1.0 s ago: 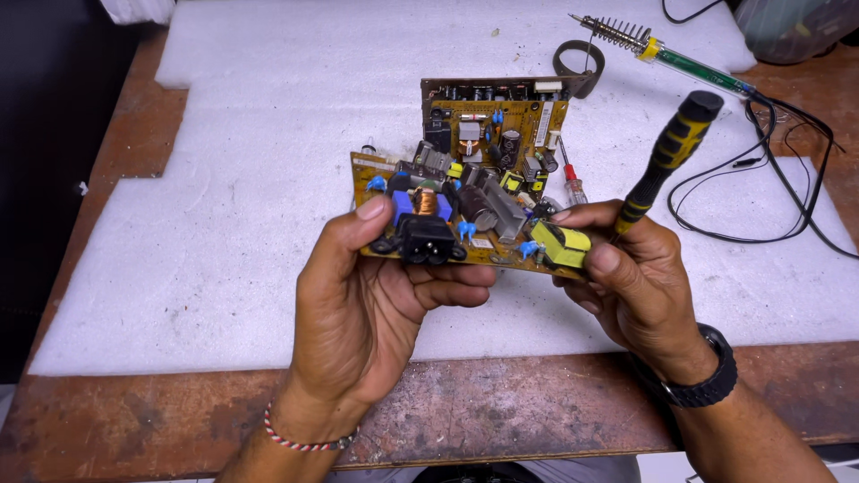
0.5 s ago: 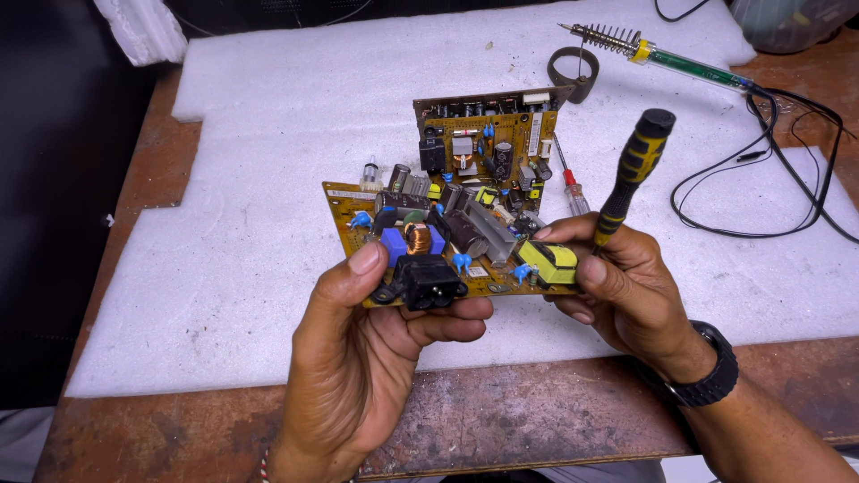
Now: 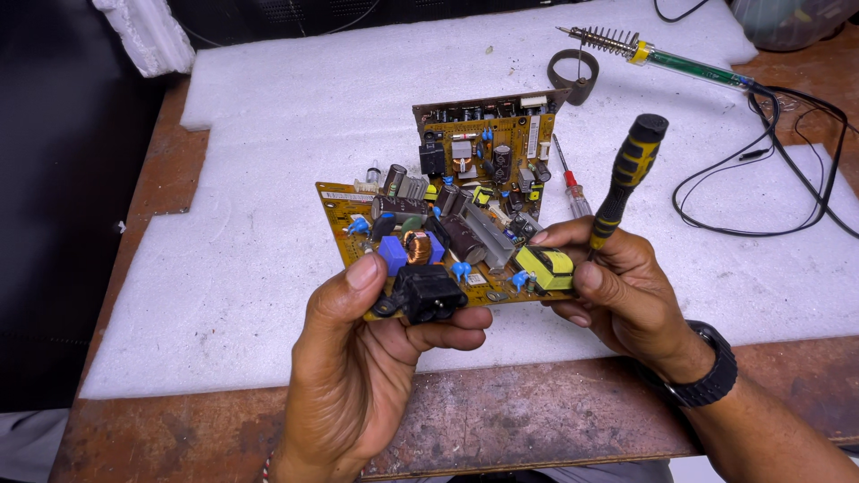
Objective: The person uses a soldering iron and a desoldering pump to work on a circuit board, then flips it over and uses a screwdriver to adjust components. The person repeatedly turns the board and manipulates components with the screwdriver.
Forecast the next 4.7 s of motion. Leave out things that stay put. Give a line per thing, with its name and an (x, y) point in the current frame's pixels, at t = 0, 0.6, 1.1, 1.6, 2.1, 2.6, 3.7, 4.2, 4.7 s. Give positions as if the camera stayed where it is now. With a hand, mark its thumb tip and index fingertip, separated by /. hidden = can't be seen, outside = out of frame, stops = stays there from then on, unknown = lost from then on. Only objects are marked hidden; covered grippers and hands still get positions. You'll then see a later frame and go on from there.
brown and green circuit board: (446, 250) (454, 265) (448, 275) (459, 272) (466, 261) (459, 271) (460, 320) (465, 319) (467, 316)
black and yellow screwdriver: (620, 190) (588, 204) (576, 219) (588, 193) (599, 181) (590, 177) (553, 276) (559, 181) hidden
left hand: (373, 274)/(442, 261) (333, 262)/(418, 265) (353, 275)/(438, 306) (385, 317)/(372, 318) (434, 268)/(421, 237) (407, 254)/(405, 243) (421, 264)/(437, 253) (422, 264)/(430, 258) (410, 268)/(424, 253)
right hand: (580, 282)/(537, 255) (557, 290)/(530, 237) (547, 267)/(522, 244) (549, 247)/(523, 239) (563, 228)/(536, 226) (558, 249)/(530, 243) (530, 336)/(505, 292) (556, 231)/(534, 223) (521, 270)/(512, 262)

